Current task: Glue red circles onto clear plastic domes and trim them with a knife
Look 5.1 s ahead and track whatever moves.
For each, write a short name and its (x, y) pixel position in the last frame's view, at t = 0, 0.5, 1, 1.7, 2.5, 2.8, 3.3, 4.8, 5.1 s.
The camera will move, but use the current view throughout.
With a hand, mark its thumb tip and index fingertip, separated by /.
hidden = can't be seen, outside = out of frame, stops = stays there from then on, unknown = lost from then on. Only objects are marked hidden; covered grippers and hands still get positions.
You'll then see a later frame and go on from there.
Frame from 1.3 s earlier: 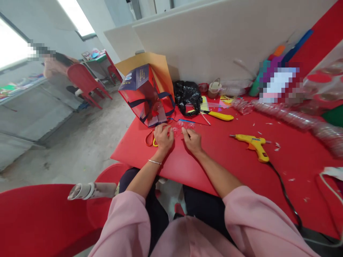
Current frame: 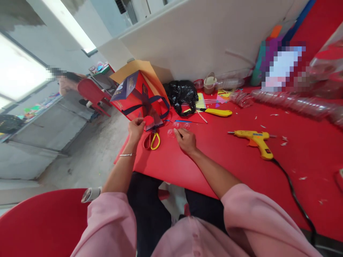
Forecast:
red paper circle: (141, 122) (170, 142) hidden hidden hidden (201, 166) (193, 158) (188, 142) (188, 142)
left hand: (144, 122)/(144, 120) (173, 142)/(170, 143) (166, 144)/(184, 140) (194, 159)/(212, 156) (197, 164)/(214, 165) (196, 159)/(201, 165) (189, 149)/(187, 162) (255, 99)/(255, 96) (257, 97)/(255, 96)
right hand: (175, 130)/(176, 136) (173, 137)/(171, 141) (169, 155)/(169, 141) (166, 146)/(159, 140) (168, 135)/(164, 129) (185, 123)/(181, 124) (193, 157)/(190, 153) (252, 97)/(252, 96) (254, 99)/(251, 97)

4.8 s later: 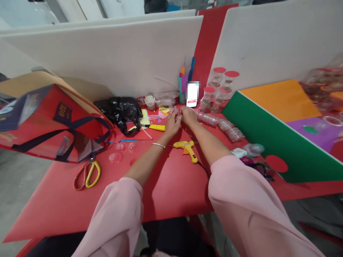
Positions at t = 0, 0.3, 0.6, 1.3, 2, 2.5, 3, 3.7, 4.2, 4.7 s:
clear plastic dome: (177, 114) (178, 114) (177, 114) (154, 183) (143, 185) (141, 185) (141, 184) (109, 234) (100, 249) (103, 255)
yellow utility knife: (155, 127) (155, 127) (155, 127) (155, 127) (155, 127) (152, 127) (157, 125) (142, 246) outside outside
left hand: (181, 116)/(181, 114) (182, 115)/(181, 114) (176, 112)/(177, 115) (161, 187)/(153, 177) (144, 186)/(142, 176) (142, 188)/(140, 180) (141, 187)/(137, 176) (107, 247)/(106, 218) outside/(99, 230) outside/(105, 230)
right hand: (180, 114)/(180, 113) (182, 116)/(180, 114) (184, 113)/(181, 112) (190, 183)/(185, 174) (151, 167)/(148, 163) (155, 133)/(156, 127) (157, 132)/(160, 123) (145, 254)/(135, 233) outside/(125, 244) outside/(127, 247)

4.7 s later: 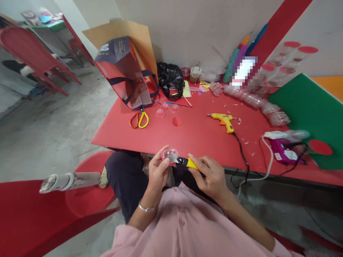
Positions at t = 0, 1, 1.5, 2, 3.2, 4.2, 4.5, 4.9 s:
clear plastic dome: (170, 156) (165, 160) (164, 162) (165, 163) (195, 122) (191, 114) stops
yellow utility knife: (190, 163) (186, 169) (181, 169) (180, 170) (211, 129) (232, 124) (249, 120) (213, 116)
yellow hot glue gun: (224, 119) (224, 119) (224, 119) (224, 119) (224, 119) (224, 119) (242, 114) (245, 109)
left hand: (169, 159)/(168, 147) (160, 154)/(168, 151) (158, 151)/(170, 156) (156, 152)/(170, 159) (193, 111)/(201, 117) (186, 103)/(196, 113) stops
right hand: (193, 168)/(189, 154) (188, 173)/(184, 160) (183, 172)/(179, 160) (182, 176)/(178, 162) (207, 135)/(210, 124) (231, 128)/(234, 128) (248, 124)/(255, 125) (206, 120)/(209, 119)

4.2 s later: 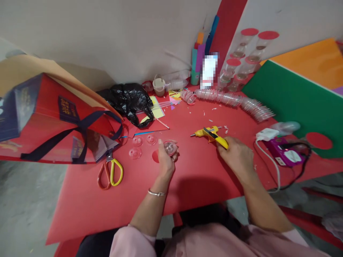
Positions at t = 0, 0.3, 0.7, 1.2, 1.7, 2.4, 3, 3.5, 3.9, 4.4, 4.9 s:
yellow utility knife: (220, 141) (235, 130) (197, 150) (192, 153) (193, 152) (199, 147) (194, 150) (194, 152) (194, 151) (194, 151) (206, 144)
yellow hot glue gun: (208, 133) (225, 123) (229, 124) stops
left hand: (159, 138)/(176, 143) (159, 138)/(175, 142) (161, 138)/(177, 141) (166, 137)/(179, 141) (167, 138)/(179, 143) (165, 138)/(179, 143) (169, 138)/(181, 141) (169, 139)/(180, 140) (168, 140)/(180, 141) (167, 141)/(178, 141) (162, 141)/(175, 139)
right hand: (220, 144)/(223, 142) (236, 134)/(243, 131) (191, 153)/(193, 147) (188, 156)/(190, 150) (189, 154)/(192, 149) (194, 149)/(196, 143) (190, 153)/(192, 149) (190, 153)/(192, 149) (190, 153)/(192, 150) (190, 154)/(193, 150) (201, 145)/(203, 142)

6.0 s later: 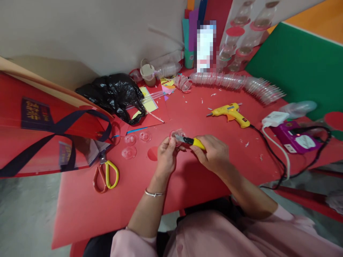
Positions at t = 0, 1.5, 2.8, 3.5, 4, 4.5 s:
right hand: (192, 146)/(194, 140) (192, 146)/(196, 139) (196, 142)/(201, 136) (192, 147)/(195, 139) (193, 146)/(196, 139) (195, 143)/(200, 136)

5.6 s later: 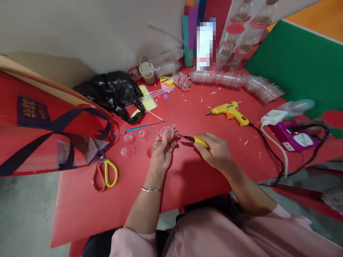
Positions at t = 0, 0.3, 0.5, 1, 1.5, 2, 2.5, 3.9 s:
clear plastic dome: (167, 133) (174, 136) stops
yellow utility knife: (198, 141) (196, 144) (202, 134) (198, 138) (195, 142) (197, 140) stops
left hand: (167, 135)/(170, 129) (174, 140)/(177, 132) (175, 141)/(178, 134) (175, 137)/(177, 134) (177, 138)/(177, 138) (179, 139)/(178, 139) stops
right hand: (195, 142)/(193, 139) (197, 141)/(192, 139) (205, 134)/(199, 138) (197, 141)/(194, 136) (195, 142)/(193, 137) (199, 141)/(195, 133) stops

